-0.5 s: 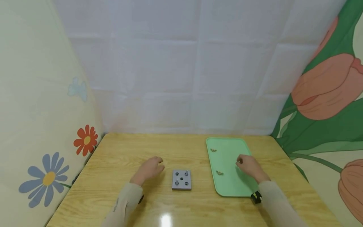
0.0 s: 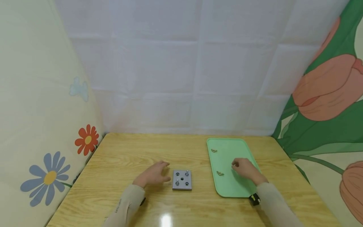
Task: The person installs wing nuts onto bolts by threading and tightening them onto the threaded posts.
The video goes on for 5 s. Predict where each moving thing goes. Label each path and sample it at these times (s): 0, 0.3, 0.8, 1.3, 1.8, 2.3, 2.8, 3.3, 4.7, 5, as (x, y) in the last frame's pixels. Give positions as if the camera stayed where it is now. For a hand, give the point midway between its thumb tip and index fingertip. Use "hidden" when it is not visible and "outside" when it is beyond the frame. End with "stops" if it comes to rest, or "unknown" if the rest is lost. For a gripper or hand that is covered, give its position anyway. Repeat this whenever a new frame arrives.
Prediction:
brass wing nut: (220, 173) (220, 173) (220, 173) (219, 172) (219, 172) (221, 171) (221, 170) (219, 169) (192, 169) (191, 168)
left hand: (171, 173) (175, 176) (181, 180) stops
right hand: (235, 168) (231, 170) (225, 171) (220, 174) (220, 176) (222, 176) (223, 174) (219, 172) (195, 172) (192, 172)

